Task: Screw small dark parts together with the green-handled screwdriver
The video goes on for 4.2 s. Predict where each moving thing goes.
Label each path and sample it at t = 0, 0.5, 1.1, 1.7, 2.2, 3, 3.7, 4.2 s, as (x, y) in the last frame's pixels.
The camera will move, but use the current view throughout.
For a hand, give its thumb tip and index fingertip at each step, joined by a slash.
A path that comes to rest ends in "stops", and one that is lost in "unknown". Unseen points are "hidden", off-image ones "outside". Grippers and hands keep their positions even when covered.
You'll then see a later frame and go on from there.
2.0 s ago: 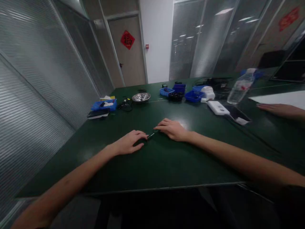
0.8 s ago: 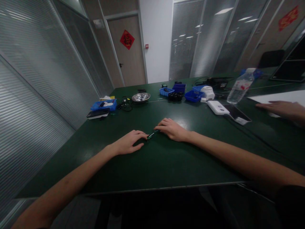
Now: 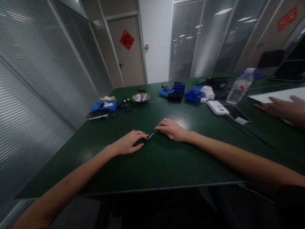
left hand: (142, 145)/(149, 140) (142, 146)/(149, 140) (143, 145)/(149, 140) (143, 146)/(148, 141) (147, 138)/(150, 134) (142, 143)/(148, 140) (146, 142)/(151, 140) unknown
right hand: (162, 132)/(155, 130) (163, 132)/(155, 130) (163, 132)/(155, 130) (163, 131)/(155, 129) (163, 129)/(156, 126) stops

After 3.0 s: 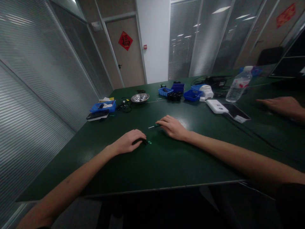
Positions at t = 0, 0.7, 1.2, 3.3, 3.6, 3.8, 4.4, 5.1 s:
small black plastic part: hidden hidden hidden hidden hidden (92, 125) (107, 124) (144, 136)

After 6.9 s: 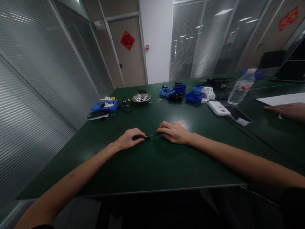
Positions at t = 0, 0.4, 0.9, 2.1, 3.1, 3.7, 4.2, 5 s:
green-handled screwdriver: (158, 134) (158, 134) (159, 136) (156, 140) (159, 139) (162, 130) (160, 138) (160, 137)
left hand: (143, 140)/(147, 138) (143, 140)/(146, 138) (142, 140)/(146, 138) (147, 143)/(151, 137) (146, 141)/(150, 132) (146, 141)/(150, 134) (142, 136)/(145, 133) (144, 141)/(148, 139)
right hand: (164, 135)/(157, 131) (164, 135)/(157, 131) (162, 140)/(157, 135) (158, 144)/(154, 139) (160, 143)/(155, 138) (161, 133)/(159, 130) (159, 142)/(154, 138) (159, 141)/(154, 137)

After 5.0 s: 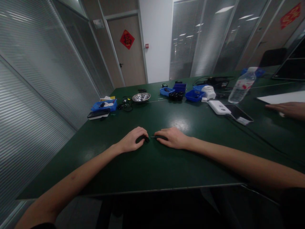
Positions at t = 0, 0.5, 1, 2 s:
small black plastic part: (144, 138) (145, 140) (142, 136) (102, 123)
left hand: (144, 140)/(148, 139) (146, 142)/(152, 140) (142, 138)/(148, 134) (103, 123)/(104, 121)

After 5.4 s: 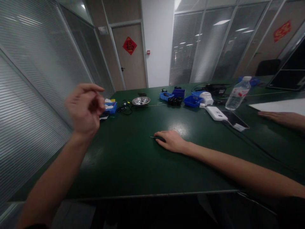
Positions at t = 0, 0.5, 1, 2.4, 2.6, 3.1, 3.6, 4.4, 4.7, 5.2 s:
small black plastic part: hidden (96, 126) (143, 136) (144, 139) stops

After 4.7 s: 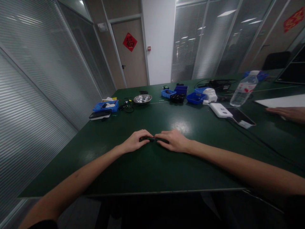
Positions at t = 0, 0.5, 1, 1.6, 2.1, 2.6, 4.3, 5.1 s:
green-handled screwdriver: (160, 139) (162, 135) (164, 133) (162, 137) (161, 141) (163, 134) stops
small black plastic part: (146, 138) (147, 138) (146, 137) (144, 136) (144, 136) (148, 139) hidden (99, 122)
left hand: (149, 141)/(154, 139) (149, 142)/(155, 134) (148, 140)/(150, 138) (145, 139)/(147, 138) (144, 137)/(146, 136) (149, 142)/(152, 139) unknown
right hand: (160, 143)/(155, 138) (160, 138)/(157, 133) (162, 135)/(161, 132) (161, 140)/(158, 136) (160, 144)/(157, 142) (162, 137)/(159, 134) stops

